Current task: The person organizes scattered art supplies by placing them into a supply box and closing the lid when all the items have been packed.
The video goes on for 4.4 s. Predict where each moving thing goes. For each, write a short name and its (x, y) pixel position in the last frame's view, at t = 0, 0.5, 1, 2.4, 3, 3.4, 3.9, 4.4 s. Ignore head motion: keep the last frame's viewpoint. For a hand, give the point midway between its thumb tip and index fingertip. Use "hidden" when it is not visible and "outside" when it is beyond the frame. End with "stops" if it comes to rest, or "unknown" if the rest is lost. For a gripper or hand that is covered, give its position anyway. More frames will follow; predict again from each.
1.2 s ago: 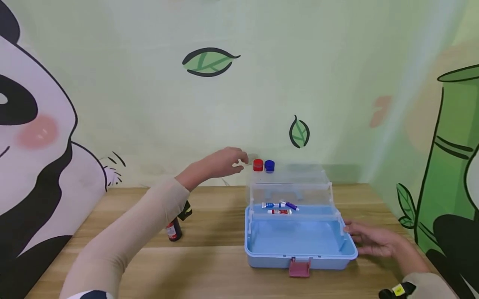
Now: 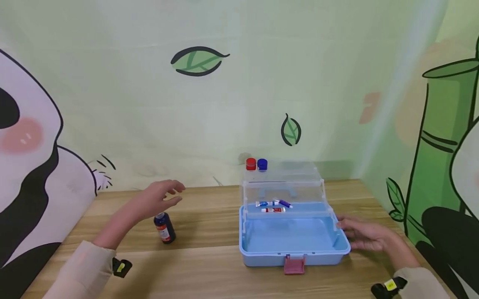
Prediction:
dark blue bottle with white nozzle: (165, 228) (165, 228) (165, 228) (170, 229) (171, 229) (174, 224) (178, 214) (181, 209)
left hand: (185, 191) (174, 198) (167, 212) (173, 221) (174, 221) (178, 216) (183, 204) (187, 197)

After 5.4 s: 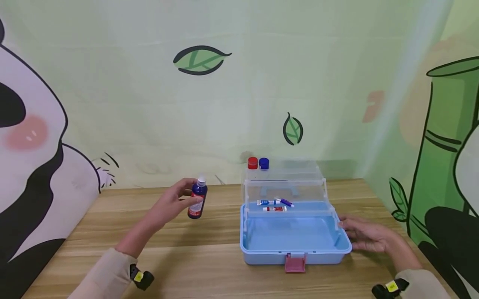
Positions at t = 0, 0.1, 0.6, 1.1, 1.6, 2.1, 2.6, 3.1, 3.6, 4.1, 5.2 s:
dark blue bottle with white nozzle: (198, 200) (202, 199) (223, 203) (242, 208) (263, 212) (268, 221) (276, 228) (279, 235) (279, 243) (279, 244) (278, 238)
left hand: (202, 187) (208, 187) (230, 190) (249, 194) (270, 206) (277, 216) (283, 223) (285, 231) (285, 236) (282, 236) (263, 199)

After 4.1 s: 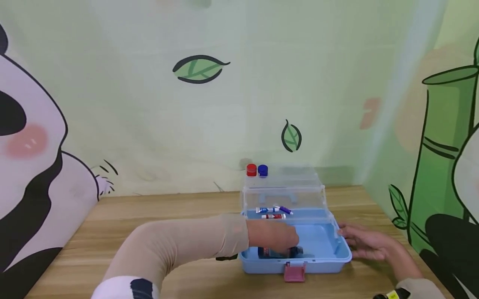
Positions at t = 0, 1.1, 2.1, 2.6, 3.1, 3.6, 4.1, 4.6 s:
dark blue bottle with white nozzle: (278, 252) (268, 253) stops
left hand: (282, 243) (262, 206) (218, 197) (222, 189) (230, 184) (238, 190) stops
right hand: (327, 221) (327, 221) (326, 206) (323, 181) (316, 181) (308, 187) (307, 190) (308, 194)

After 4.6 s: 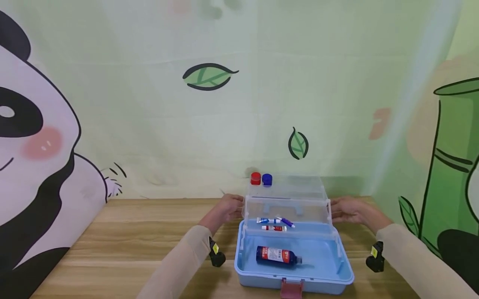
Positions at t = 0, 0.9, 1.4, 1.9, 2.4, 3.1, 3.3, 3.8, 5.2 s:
blue supply box with clear lid: (292, 247) (286, 253) (287, 250) (285, 244) (284, 239) (285, 237) (284, 237) (284, 229) (284, 228)
left hand: (241, 197) (237, 197) (235, 191) (232, 181) (228, 181) (232, 193) (230, 196) (234, 200) (228, 204)
right hand: (315, 202) (312, 199) (314, 193) (316, 182) (318, 178) (319, 190) (321, 195) (322, 201) (317, 217)

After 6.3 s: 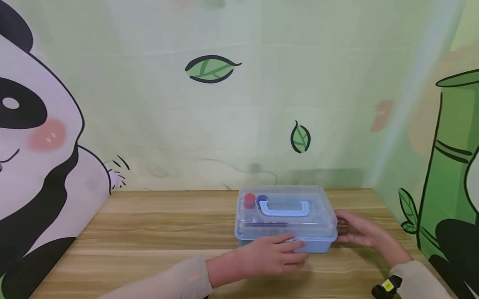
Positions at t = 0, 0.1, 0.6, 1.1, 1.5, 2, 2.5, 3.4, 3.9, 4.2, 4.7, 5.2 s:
left hand: (291, 251) (289, 259) (286, 259) (286, 255) (283, 257) (285, 237) (286, 238) (285, 234) (280, 229) (281, 229) (281, 220) (280, 227)

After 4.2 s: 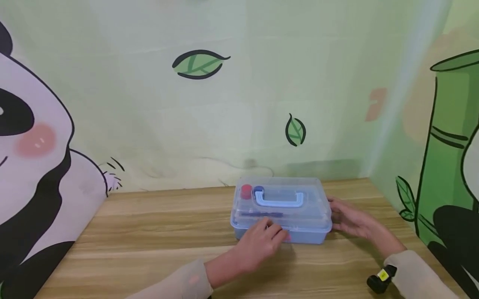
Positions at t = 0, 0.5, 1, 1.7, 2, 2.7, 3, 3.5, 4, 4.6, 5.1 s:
left hand: (278, 224) (278, 215) (277, 222) (275, 208) (273, 211) (275, 215) (277, 214) (277, 213) (275, 211) (274, 212) (280, 213)

